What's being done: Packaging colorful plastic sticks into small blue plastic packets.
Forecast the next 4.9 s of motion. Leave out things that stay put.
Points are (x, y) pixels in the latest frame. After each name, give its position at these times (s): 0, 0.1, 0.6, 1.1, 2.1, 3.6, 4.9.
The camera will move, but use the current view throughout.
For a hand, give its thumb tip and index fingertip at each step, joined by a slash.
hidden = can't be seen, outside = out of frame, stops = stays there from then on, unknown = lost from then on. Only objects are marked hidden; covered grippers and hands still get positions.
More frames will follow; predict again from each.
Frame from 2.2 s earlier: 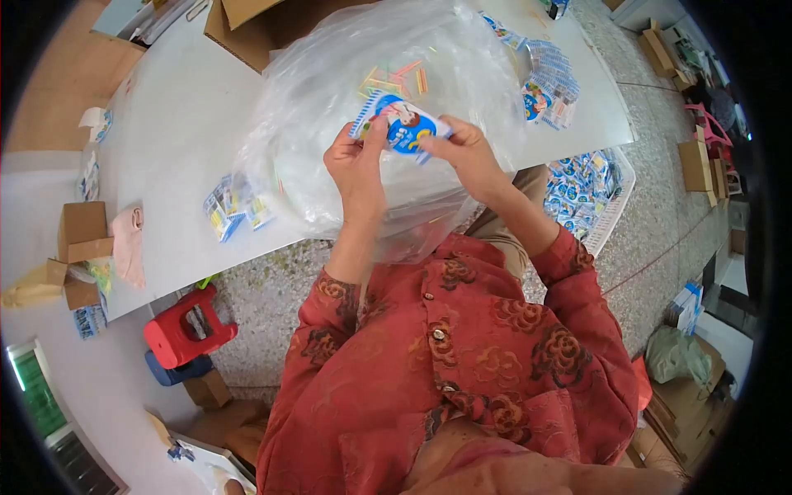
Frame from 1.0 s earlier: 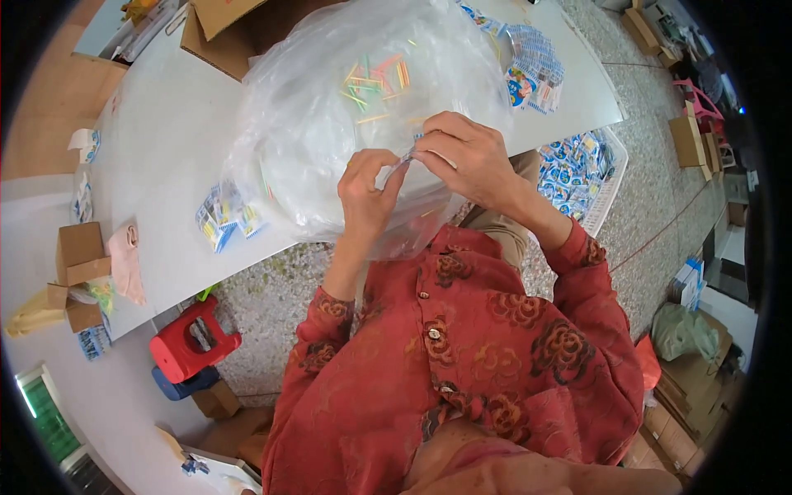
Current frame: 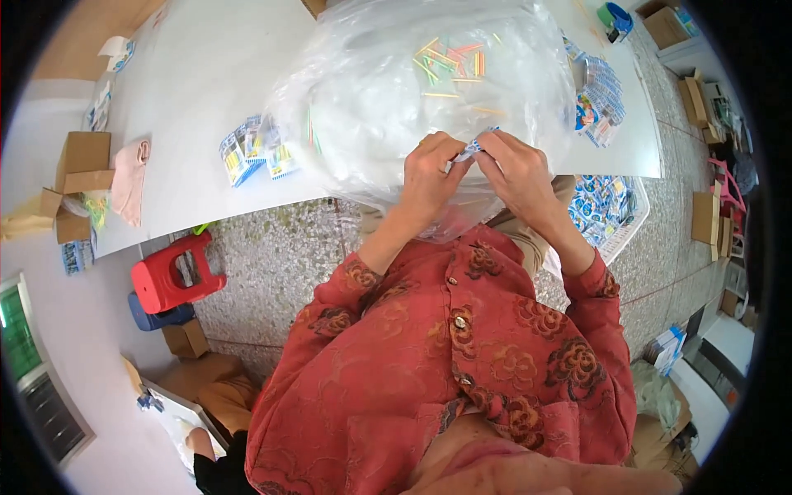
small blue printed packet: (471, 147) (462, 148) (365, 147) (368, 151) (368, 157) (379, 149) (381, 148)
left hand: (465, 160)/(461, 152) (456, 156)/(455, 148) (375, 149)/(373, 136) (375, 154)/(372, 145) (375, 155)/(372, 145) (382, 154)/(380, 144) (386, 153)/(382, 151)
right hand: (480, 159)/(482, 150) (473, 153)/(472, 145) (493, 63)/(482, 52) (486, 60)/(467, 51) (486, 75)/(476, 71) (455, 50)/(470, 49) (440, 63)/(454, 52)

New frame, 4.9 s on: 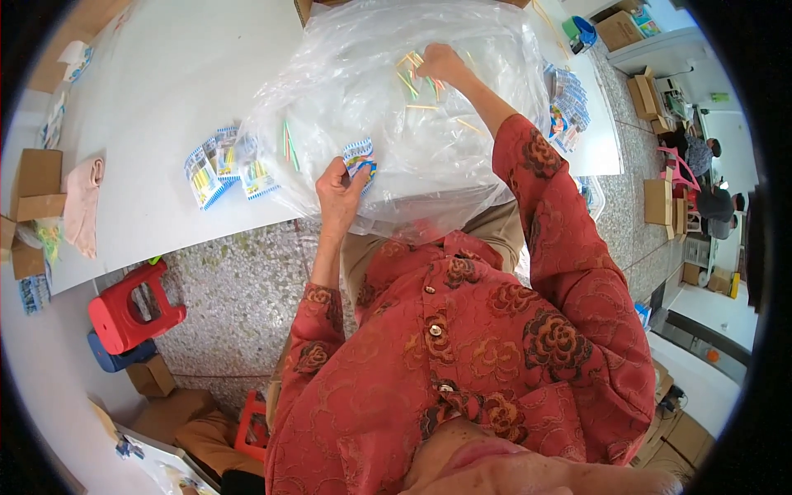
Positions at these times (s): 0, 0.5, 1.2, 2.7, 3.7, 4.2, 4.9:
small blue printed packet: (360, 162) (359, 164) (385, 149) (441, 141) (440, 131) (391, 133) (373, 136)
large bunch of colorful plastic sticks: (422, 71) (439, 69) (448, 89) (485, 102) hidden hidden hidden
left hand: (365, 167)/(360, 166) (362, 169)/(359, 158) (394, 153)/(391, 140) (440, 147)/(439, 139) (446, 135)/(445, 123) (395, 139)/(391, 126) (379, 143)/(376, 125)
right hand: (413, 75)/(427, 64) (431, 75)/(436, 72) (441, 95)/(443, 94) (472, 113)/(472, 103) (460, 96)/(439, 89) (457, 122)/(462, 117) (436, 118)/(437, 115)

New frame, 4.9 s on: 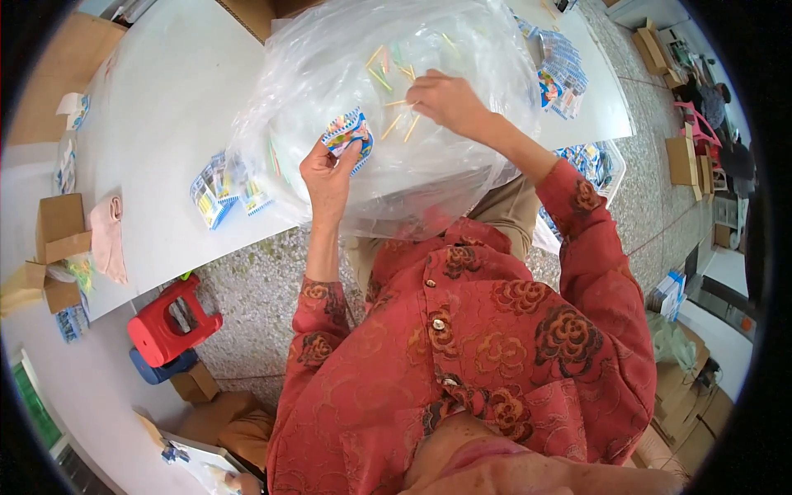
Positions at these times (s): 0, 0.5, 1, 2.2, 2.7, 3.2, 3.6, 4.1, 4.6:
small blue printed packet: (349, 139) (351, 143) (356, 141) (372, 144) (370, 133) (368, 132) (390, 139) (392, 136) (396, 142)
small bunch of yellow and orange plastic sticks: (406, 124) (401, 130) (398, 126) (369, 138) (358, 112) (395, 105) (401, 110) hidden hidden
left hand: (356, 144)/(350, 127) (357, 147)/(352, 131) (364, 147)/(358, 132) (383, 147)/(380, 135) (380, 140)/(377, 127) (374, 134)/(373, 123) (382, 130)/(390, 125) (376, 130)/(383, 128) (395, 151)/(393, 139)
right hand: (416, 106)/(417, 103) (396, 120)/(396, 116) (410, 129)/(401, 123) (393, 135)/(379, 130) (392, 113)/(373, 93) (401, 99)/(390, 93) (400, 101)/(378, 89) (413, 127)/(408, 119) (420, 121)/(411, 119)

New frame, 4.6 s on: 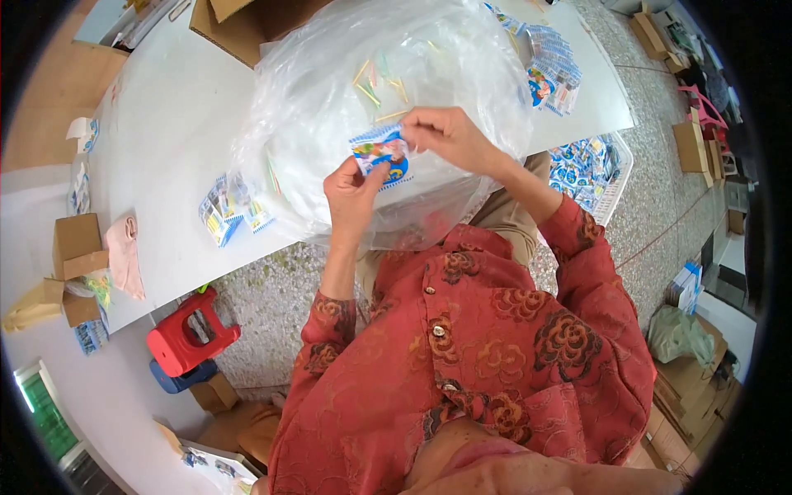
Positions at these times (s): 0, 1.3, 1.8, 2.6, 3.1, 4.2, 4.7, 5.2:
small blue printed packet: (382, 156) (340, 164) (346, 164) (370, 159) (389, 153) (408, 142) (425, 141) (431, 138)
small bunch of green and yellow plastic sticks: (365, 87) (374, 86) (376, 89) (379, 79) (402, 107) (432, 110) (454, 109) hidden
left hand: (383, 165)/(381, 153) (352, 178)/(346, 165) (361, 177)/(354, 163) (375, 172)/(370, 165) (395, 168)/(391, 156) (404, 158)/(401, 148) (417, 152)/(416, 144) (428, 149)/(427, 139)
right hand: (403, 134)/(395, 132) (376, 71)/(364, 71) (382, 87)/(384, 81) (381, 82)/(380, 84) (404, 122)/(405, 118) (433, 118)/(416, 111) (453, 121)/(436, 124) (478, 125)/(458, 100)

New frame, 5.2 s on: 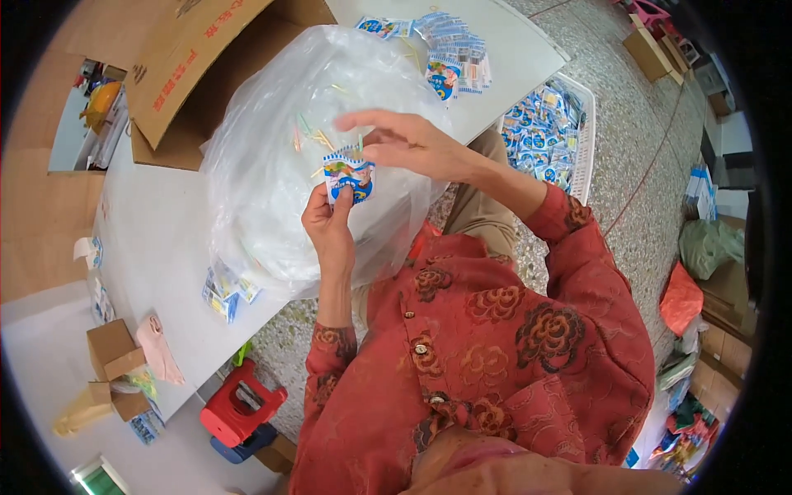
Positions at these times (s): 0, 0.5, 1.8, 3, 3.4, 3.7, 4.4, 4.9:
small blue printed packet: (348, 177) (391, 144) (447, 77) (425, 77) stops
small blue printed packet: (380, 27) (380, 27) (380, 27) (380, 27) (380, 27) (369, 28) (334, 116) (300, 212)
left hand: (347, 188)/(345, 179) (383, 160)/(383, 153) (349, 195)/(350, 187) (334, 181)/(326, 163) (311, 173)/(305, 167) (310, 176)/(307, 176) (290, 155)/(303, 149) (327, 189)/(334, 184)
right hand: (367, 153)/(343, 139) (406, 139)/(391, 108) (454, 76)/(462, 85) (442, 79)/(447, 64) (406, 45)/(404, 31) (382, 49)/(376, 35) (382, 77)/(365, 78) (322, 143)/(306, 144)

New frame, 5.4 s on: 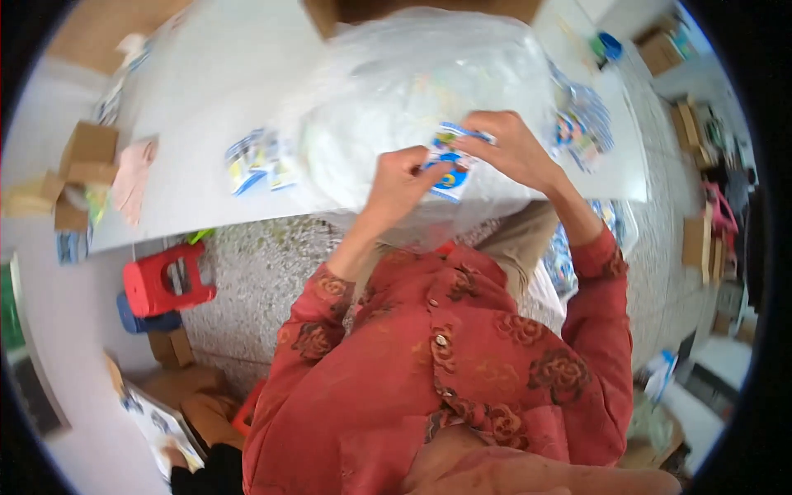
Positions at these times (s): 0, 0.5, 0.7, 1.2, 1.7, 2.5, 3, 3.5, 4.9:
small blue printed packet: (450, 162) (458, 169) (451, 154) (434, 156) (450, 175) (582, 99) (611, 131) (632, 159) (632, 159)
small blue printed packet: hidden (560, 75) (560, 75) (560, 75) (560, 75) (560, 75) (560, 75) (558, 71) (495, 149)
left hand: (445, 169)/(439, 172) (450, 179)/(440, 181) (445, 164)/(438, 167) (421, 139)/(422, 145) (447, 161)/(436, 169) (425, 156)/(431, 165) (431, 170)/(434, 172) (423, 171)/(425, 172) (474, 150)/(472, 155)
right hand: (459, 144)/(462, 138) (462, 156)/(460, 149) (465, 138)/(464, 134) (450, 176)/(450, 170) (460, 158)/(448, 142) (584, 115)/(581, 117) (615, 120)/(627, 116) (556, 85)/(559, 75) (488, 138)/(493, 140)

